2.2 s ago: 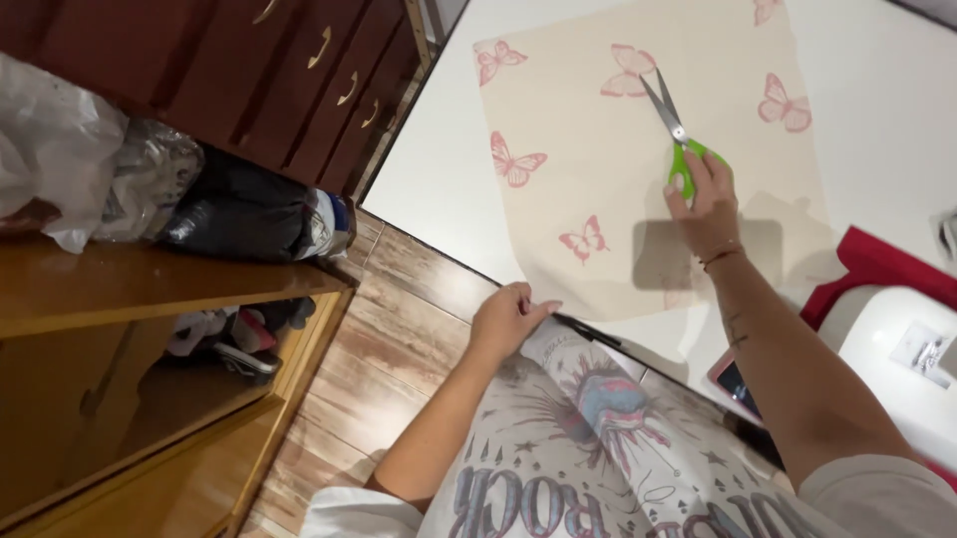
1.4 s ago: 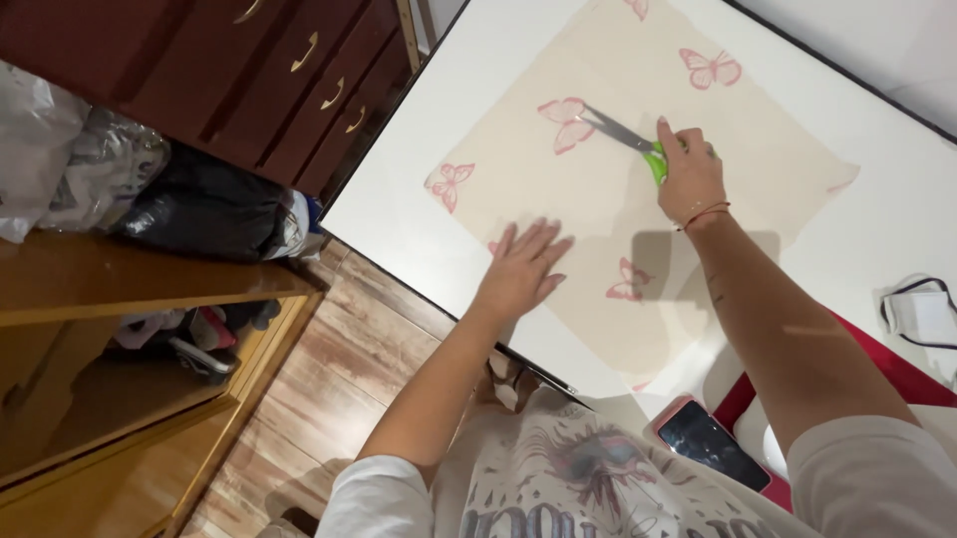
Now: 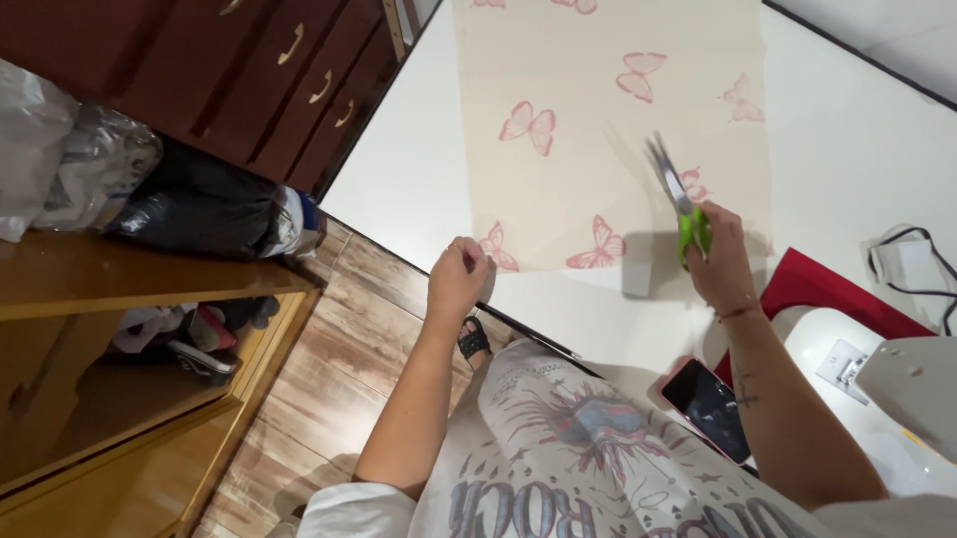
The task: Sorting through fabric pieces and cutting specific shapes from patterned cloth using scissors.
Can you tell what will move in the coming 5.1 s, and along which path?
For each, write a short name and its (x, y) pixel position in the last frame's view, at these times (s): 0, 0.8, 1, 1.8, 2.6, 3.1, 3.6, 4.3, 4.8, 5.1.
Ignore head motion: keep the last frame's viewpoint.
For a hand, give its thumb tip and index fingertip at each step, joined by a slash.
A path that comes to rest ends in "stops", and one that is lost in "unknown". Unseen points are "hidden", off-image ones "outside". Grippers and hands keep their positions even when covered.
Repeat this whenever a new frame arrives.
cream butterfly-print fabric: (616, 120) (618, 152) (613, 160) (613, 172) (615, 181) stops
green-handled scissors: (683, 206) (540, 343) (529, 343) (492, 317) (483, 306) (484, 310) (484, 310) (482, 301) (479, 289) (479, 289)
left hand: (489, 262)/(478, 261) (480, 271)/(481, 274) stops
right hand: (686, 251)/(696, 208) (551, 364)/(539, 355) (536, 359)/(524, 358) (487, 330)/(487, 325) (474, 317)/(475, 312) (471, 326)/(476, 321) (473, 334)/(477, 325) (472, 318)/(474, 311) (470, 303)/(466, 301) (469, 306)/(466, 304)

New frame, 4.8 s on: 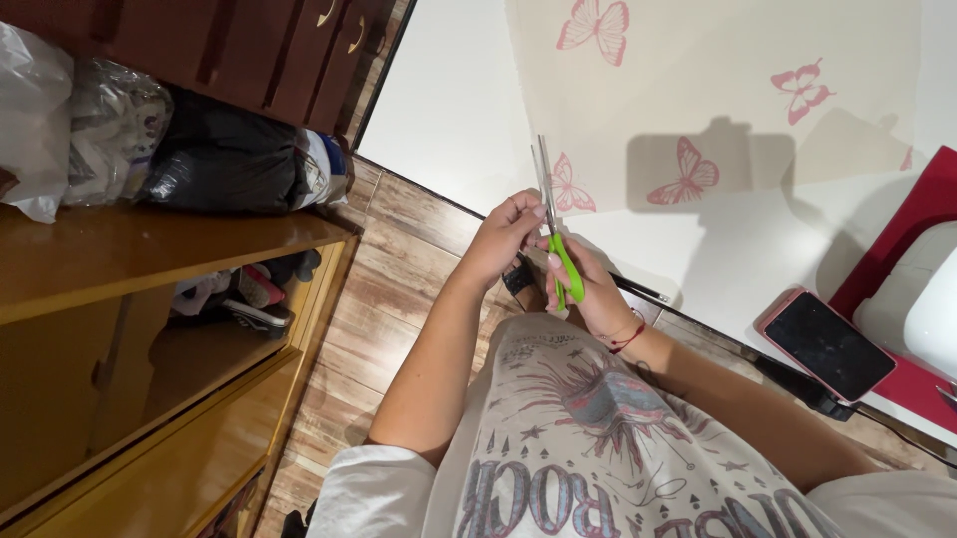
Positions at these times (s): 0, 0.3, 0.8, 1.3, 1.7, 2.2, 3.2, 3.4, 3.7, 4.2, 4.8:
cream butterfly-print fabric: (718, 82) (717, 81) (716, 79) (713, 76) (711, 73) (708, 70) (704, 59) (706, 55) (704, 43) (704, 43) (705, 22)
green-handled scissors: (555, 233) (554, 233) (554, 233) (553, 210) (549, 210) (548, 208) (547, 183) (546, 184) (577, 278) (665, 157) (586, 219)
thin cream fabric strip: hidden hidden hidden hidden hidden hidden (531, 199) (531, 189) (498, 166) (505, 158) (513, 149)
left hand: (544, 211)/(545, 219) (544, 210)/(545, 218) (544, 212)/(545, 222) (543, 215)/(544, 222) (542, 217)/(543, 223) (542, 221)/(544, 225) (550, 229)/(552, 235) (526, 227)/(528, 233) (485, 198)/(481, 206) (518, 139)/(513, 141) (514, 144)/(517, 144)
right hand: (548, 252)/(538, 248) (546, 255)/(539, 250) (544, 256)/(540, 249) (544, 234)/(541, 237) (542, 233)/(541, 238) (539, 232)/(538, 234) (535, 206)/(533, 201) (535, 206)/(529, 205) (591, 305)/(576, 292) (647, 198)/(658, 159) (594, 231)/(584, 241)

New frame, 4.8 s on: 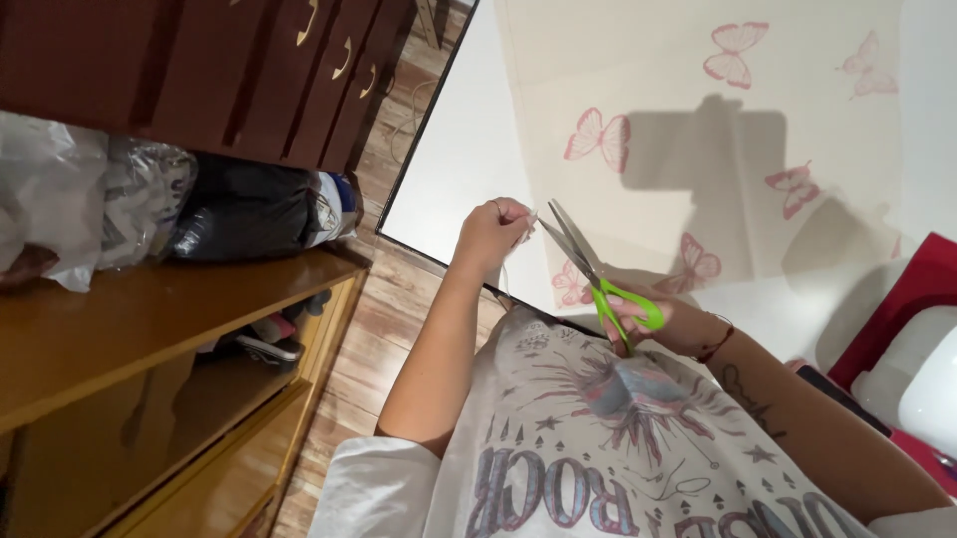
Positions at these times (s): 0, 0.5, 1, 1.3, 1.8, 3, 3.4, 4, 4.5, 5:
cream butterfly-print fabric: (710, 127) (703, 125) (700, 123) (698, 120) (697, 119) (697, 101) stops
green-handled scissors: (595, 282) (553, 246) (551, 243) (549, 243) (551, 245) (552, 219) (553, 222) (553, 214) (548, 195) (547, 197)
thin cream fabric strip: (528, 227) (529, 223) (532, 225) (531, 224) (528, 212) (536, 198) (538, 202) (537, 196) stops
left hand: (529, 224)/(532, 222) (533, 220)/(537, 221) (535, 223)/(537, 225) (535, 225)/(537, 227) (530, 211)/(536, 218) (540, 192)/(542, 201) (539, 193)/(543, 201) (537, 194)/(540, 202) (537, 194)/(539, 203) (530, 199)/(534, 203)
right hand: (604, 296)/(593, 302) (544, 262)/(538, 267) (539, 262)/(537, 262) (538, 265)/(537, 263) (540, 267)/(539, 263) (545, 237)/(539, 238) (545, 241)/(541, 242) (546, 231)/(543, 228) (542, 209)/(539, 215) (538, 215)/(537, 216)

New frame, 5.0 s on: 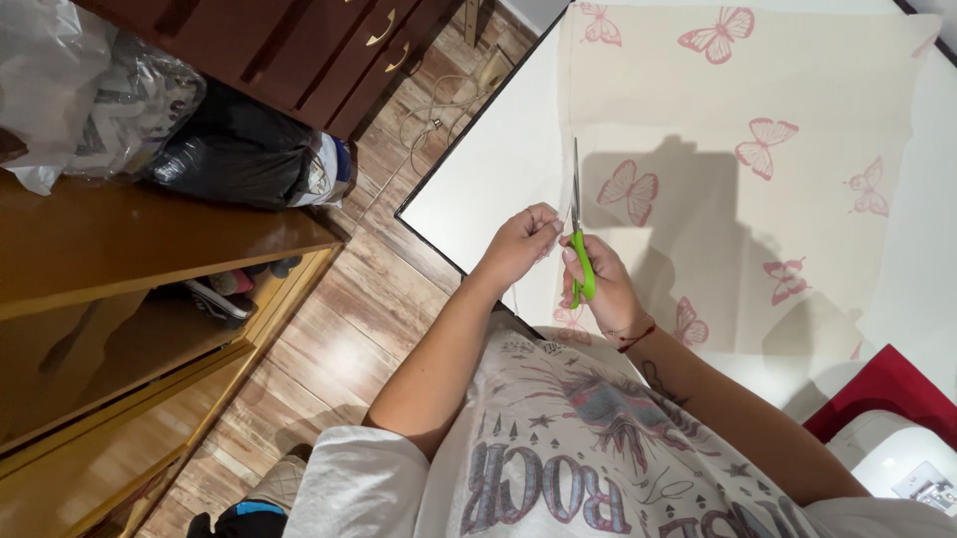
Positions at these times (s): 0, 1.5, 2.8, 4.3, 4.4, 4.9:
green-handled scissors: (577, 232) (575, 182) (575, 154) (568, 94) stops
thin cream fabric strip: (564, 224) (558, 222) (557, 219) (552, 205) stops
left hand: (559, 228)/(561, 233) (549, 240)/(553, 241) (545, 248)/(551, 248) (546, 252)/(548, 253) stops
right hand: (566, 247)/(561, 247) (566, 194)/(561, 208) (560, 166)/(559, 180) (555, 110)/(552, 122) stops

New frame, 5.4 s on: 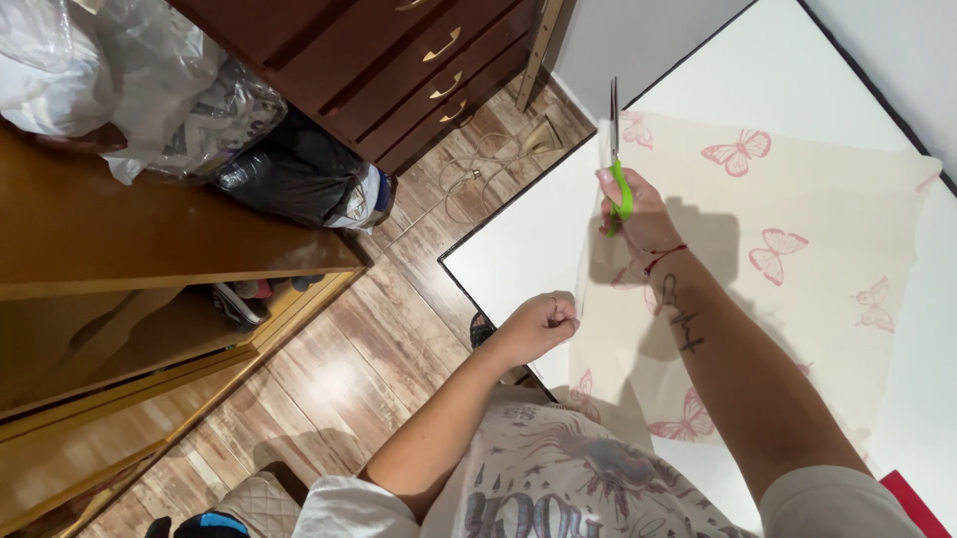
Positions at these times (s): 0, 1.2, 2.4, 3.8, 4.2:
cream butterfly-print fabric: (751, 281) (749, 260) stops
green-handled scissors: (616, 161) (773, 342) stops
thin cream fabric strip: (583, 284) (672, 536) outside hidden hidden
left hand: (571, 326)/(571, 328) outside outside outside outside
right hand: (602, 170)/(599, 178) (623, 490)/(642, 459) outside unknown

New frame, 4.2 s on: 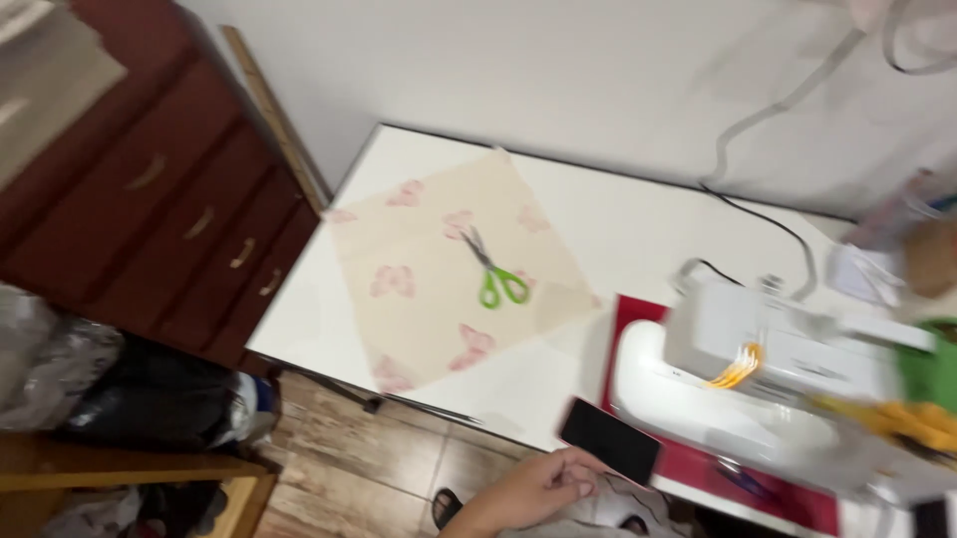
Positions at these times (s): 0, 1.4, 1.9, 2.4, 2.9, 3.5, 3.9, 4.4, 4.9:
cream butterfly-print fabric: (456, 269) (449, 257) (451, 243) (433, 250) stops
green-handled scissors: (490, 269) (561, 270) (607, 275) (608, 279) (608, 279) (608, 279) (608, 279) (608, 279) hidden
thin black pen: (431, 407) (431, 407) (431, 407) (356, 373) (528, 327) (570, 327) (570, 327) (570, 327) hidden
left hand: (590, 487)/(607, 473) (412, 352)/(412, 313) (341, 317)/(327, 291) (335, 333)/(339, 321) (339, 315)/(328, 316) (312, 324)/(310, 317) (308, 328)/(303, 323) (293, 458)/(282, 446) outside
right hand: (878, 530)/(899, 523) (553, 286)/(573, 263) (587, 299)/(605, 283) (362, 386)/(363, 384) (517, 364)/(520, 346) (555, 347)/(558, 330) (506, 386)/(518, 345) (442, 374)/(427, 358) outside

